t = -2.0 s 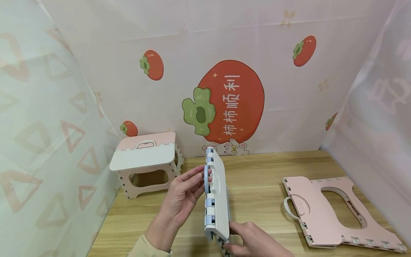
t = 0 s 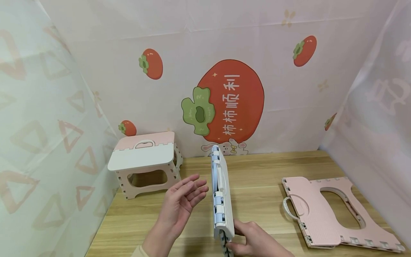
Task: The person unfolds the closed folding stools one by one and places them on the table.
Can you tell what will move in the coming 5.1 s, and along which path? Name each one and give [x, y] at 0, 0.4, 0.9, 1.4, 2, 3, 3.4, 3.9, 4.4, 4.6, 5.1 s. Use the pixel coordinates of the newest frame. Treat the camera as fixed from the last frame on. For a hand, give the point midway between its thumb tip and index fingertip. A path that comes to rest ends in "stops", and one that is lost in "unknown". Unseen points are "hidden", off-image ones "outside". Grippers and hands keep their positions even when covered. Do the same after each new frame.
left hand: [193, 180] [195, 192] [204, 213] [212, 231] [219, 237] [225, 237] [225, 237] [226, 237] [223, 237] [222, 236] [218, 235]

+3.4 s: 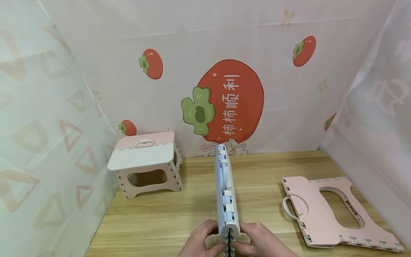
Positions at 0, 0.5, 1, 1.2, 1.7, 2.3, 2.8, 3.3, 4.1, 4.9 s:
left hand: [225, 236] [225, 236] [222, 236] [222, 235] [217, 234] [213, 235] [211, 234] [209, 231] [206, 230] [204, 228]
right hand: [225, 235] [227, 237] [228, 236] [229, 236] [230, 235] [230, 233] [231, 231] [232, 232] [235, 232] [237, 232]

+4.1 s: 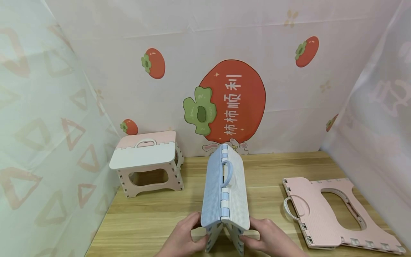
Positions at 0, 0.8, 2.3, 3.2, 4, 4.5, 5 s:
left hand: [206, 230] [205, 228] [202, 227] stops
right hand: [236, 232] [238, 232] [240, 230] [242, 229] [244, 228] stops

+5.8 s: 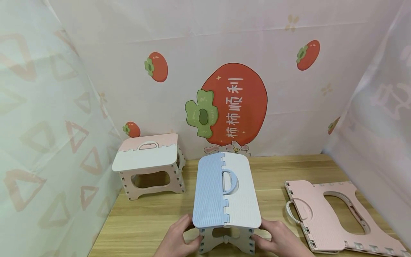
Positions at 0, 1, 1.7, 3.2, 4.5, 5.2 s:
left hand: [200, 230] [187, 206] [208, 194] unknown
right hand: [247, 229] [261, 209] [246, 195] [234, 197] [233, 196] [226, 206]

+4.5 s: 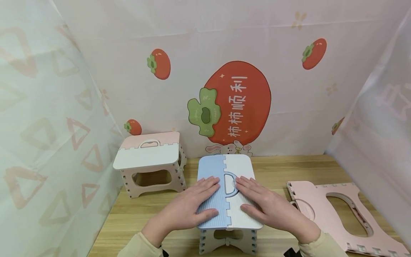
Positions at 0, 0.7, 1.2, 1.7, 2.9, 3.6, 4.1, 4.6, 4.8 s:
blue and white folding stool: [228, 201] [227, 201] [227, 201] [229, 199] [231, 194] [230, 187] [228, 184] [227, 181] [226, 180]
left hand: [216, 198] [212, 181] [217, 179] [214, 180] [212, 181] [211, 183] unknown
right hand: [235, 197] [229, 207] [214, 225] [216, 223] [232, 212] [238, 203] [242, 196] [243, 191] [244, 189]

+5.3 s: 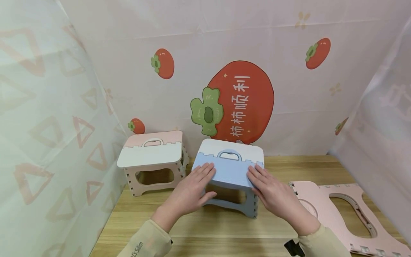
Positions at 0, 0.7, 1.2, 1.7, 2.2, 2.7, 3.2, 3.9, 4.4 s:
blue and white folding stool: [228, 176] [227, 170] [225, 167] [224, 164] [223, 162] [223, 160] stops
right hand: [247, 182] [249, 174] [248, 170] [245, 165] [243, 163] [242, 160] [242, 158] stops

